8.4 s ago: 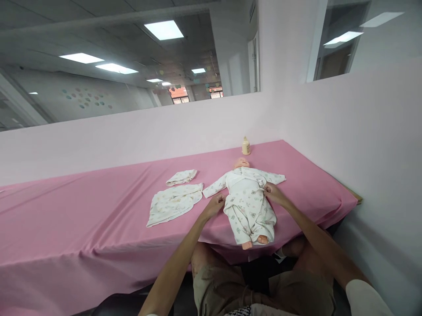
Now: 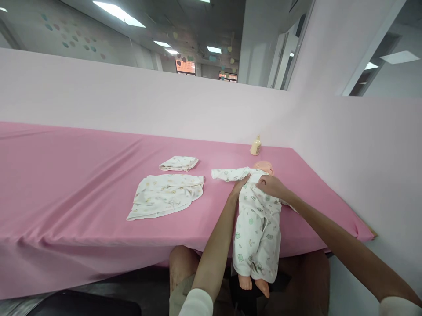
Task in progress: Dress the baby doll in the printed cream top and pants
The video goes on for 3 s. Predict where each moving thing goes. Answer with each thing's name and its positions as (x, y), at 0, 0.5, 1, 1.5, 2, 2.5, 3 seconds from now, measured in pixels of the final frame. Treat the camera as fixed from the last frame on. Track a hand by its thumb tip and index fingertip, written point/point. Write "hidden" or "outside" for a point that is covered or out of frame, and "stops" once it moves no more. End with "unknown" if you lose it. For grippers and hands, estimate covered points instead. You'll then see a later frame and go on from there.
right hand: (257, 185)/(260, 188) (267, 187)/(268, 184) (261, 180)/(262, 183) (253, 180)/(253, 179) (254, 175)/(253, 173) (254, 185)/(255, 187) (260, 178)/(260, 181)

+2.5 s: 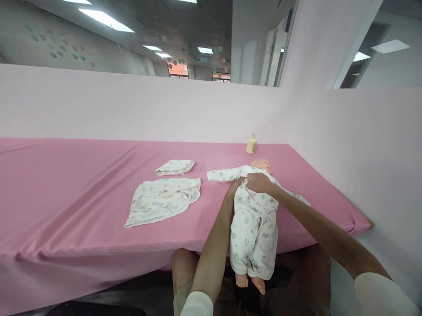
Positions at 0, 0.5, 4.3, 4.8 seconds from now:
cream pants with green print: (254, 229) (254, 227) (245, 222) (251, 220)
right hand: (250, 184)/(251, 185) (255, 176)/(255, 179) (268, 195)/(266, 199) (275, 198)/(271, 199)

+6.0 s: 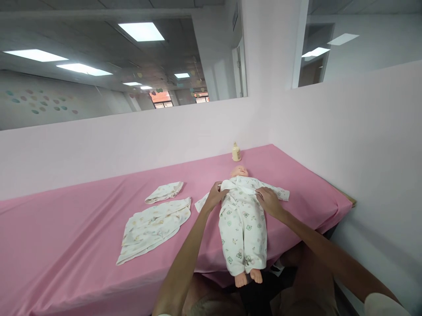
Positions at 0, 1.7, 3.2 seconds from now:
left hand: (230, 189)/(225, 184) (223, 216)/(224, 217) (240, 209)/(243, 211)
right hand: (259, 194)/(254, 194) (266, 208)/(269, 215) (250, 211)/(244, 209)

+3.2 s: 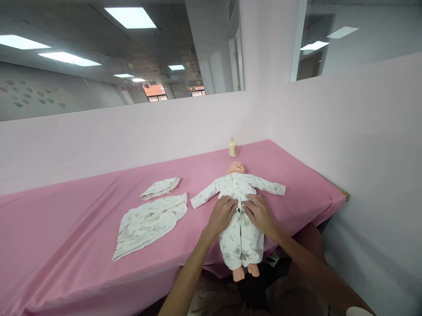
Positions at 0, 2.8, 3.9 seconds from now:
left hand: (236, 204)/(239, 206) (179, 234)/(175, 227) (163, 210)/(164, 207)
right hand: (246, 206)/(241, 204) (268, 235)/(272, 220) unknown

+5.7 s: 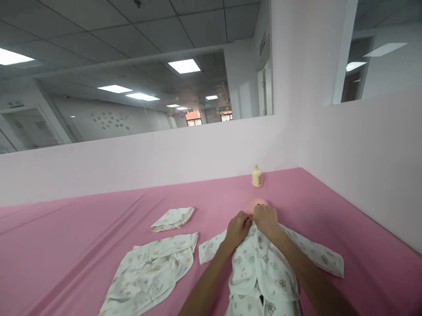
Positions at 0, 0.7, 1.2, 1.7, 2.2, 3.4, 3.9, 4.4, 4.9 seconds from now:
left hand: (250, 219)/(253, 221) (248, 221)/(254, 223) (251, 223)/(257, 226) (250, 223)/(254, 226) (250, 224)/(256, 228) (256, 218)/(252, 223) (253, 214)/(255, 216) (248, 225)/(249, 223) (248, 231)/(250, 236)

